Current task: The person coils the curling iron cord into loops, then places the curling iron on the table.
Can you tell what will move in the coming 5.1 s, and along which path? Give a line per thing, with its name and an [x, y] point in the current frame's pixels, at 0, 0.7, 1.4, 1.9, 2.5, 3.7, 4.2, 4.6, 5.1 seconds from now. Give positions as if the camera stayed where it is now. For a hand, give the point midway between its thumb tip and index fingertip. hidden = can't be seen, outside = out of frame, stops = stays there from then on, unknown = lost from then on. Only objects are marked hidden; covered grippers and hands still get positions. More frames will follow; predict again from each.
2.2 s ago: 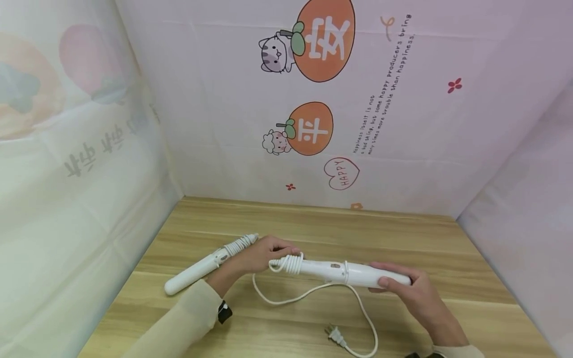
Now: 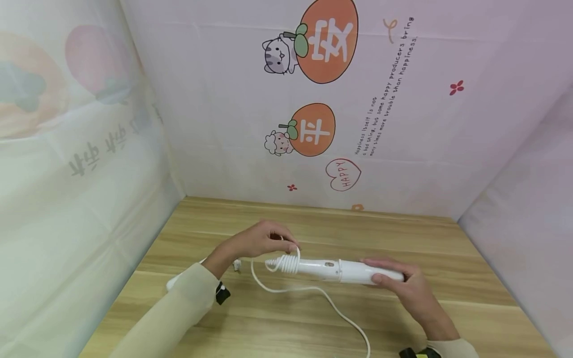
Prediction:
white curling iron with cord: [338, 271] [346, 248] [340, 245] [344, 229] [343, 231] [345, 242] [344, 236] stops
left hand: [303, 250] [307, 250] [300, 257] [304, 228] [304, 202] [305, 235] [310, 240] [305, 245] [304, 254]
right hand: [374, 270] [381, 254] [373, 252] [375, 237] [373, 238] [380, 248] [378, 242] [373, 243] [372, 243]

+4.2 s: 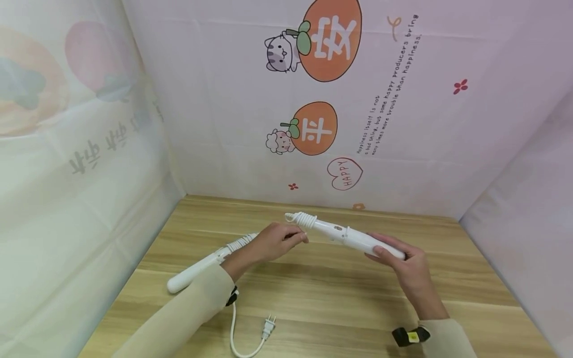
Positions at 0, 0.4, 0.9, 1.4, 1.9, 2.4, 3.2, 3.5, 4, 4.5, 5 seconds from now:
white curling iron with cord: [346, 236] [344, 238] [343, 237] [339, 244] [334, 257] [340, 242] [345, 232] [350, 233] [342, 251] [341, 258] [342, 241]
left hand: [312, 240] [307, 244] [306, 254] [303, 236] [306, 228] [302, 232] [311, 238] [314, 247] [311, 226] [310, 230] [316, 244]
right hand: [380, 242] [375, 243] [373, 243] [370, 250] [369, 257] [377, 246] [378, 238] [382, 239] [375, 253] [379, 258] [382, 245]

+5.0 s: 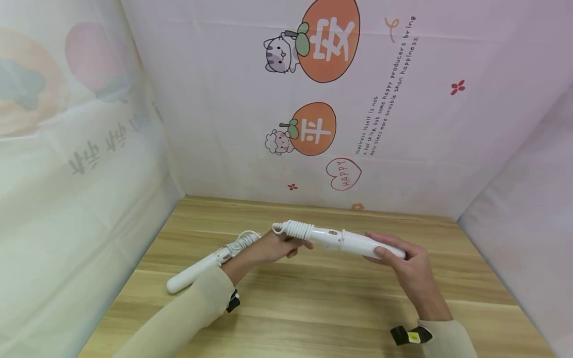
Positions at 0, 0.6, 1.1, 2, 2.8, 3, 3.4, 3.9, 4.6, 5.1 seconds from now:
white curling iron with cord: [341, 241] [341, 235] [338, 253] [342, 246] [337, 249] [332, 257] [334, 270] [338, 255] [334, 247] [324, 267]
left hand: [315, 244] [313, 243] [312, 235] [314, 245] [307, 267] [303, 260] [309, 251] [315, 246] [311, 268] [309, 261]
right hand: [380, 244] [376, 242] [373, 255] [382, 249] [369, 252] [364, 258] [371, 268] [379, 254] [369, 252] [357, 267]

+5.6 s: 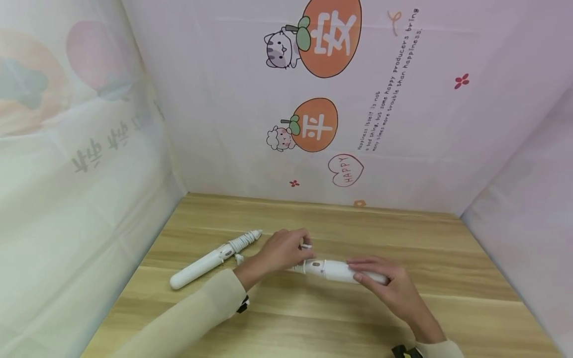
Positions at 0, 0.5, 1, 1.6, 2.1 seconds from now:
white curling iron with cord: [326, 270] [338, 260] [343, 258] [342, 267] [341, 265]
left hand: [319, 252] [327, 244] [338, 247] [336, 254] [336, 255]
right hand: [358, 274] [350, 278] [354, 294] [346, 308] [344, 308]

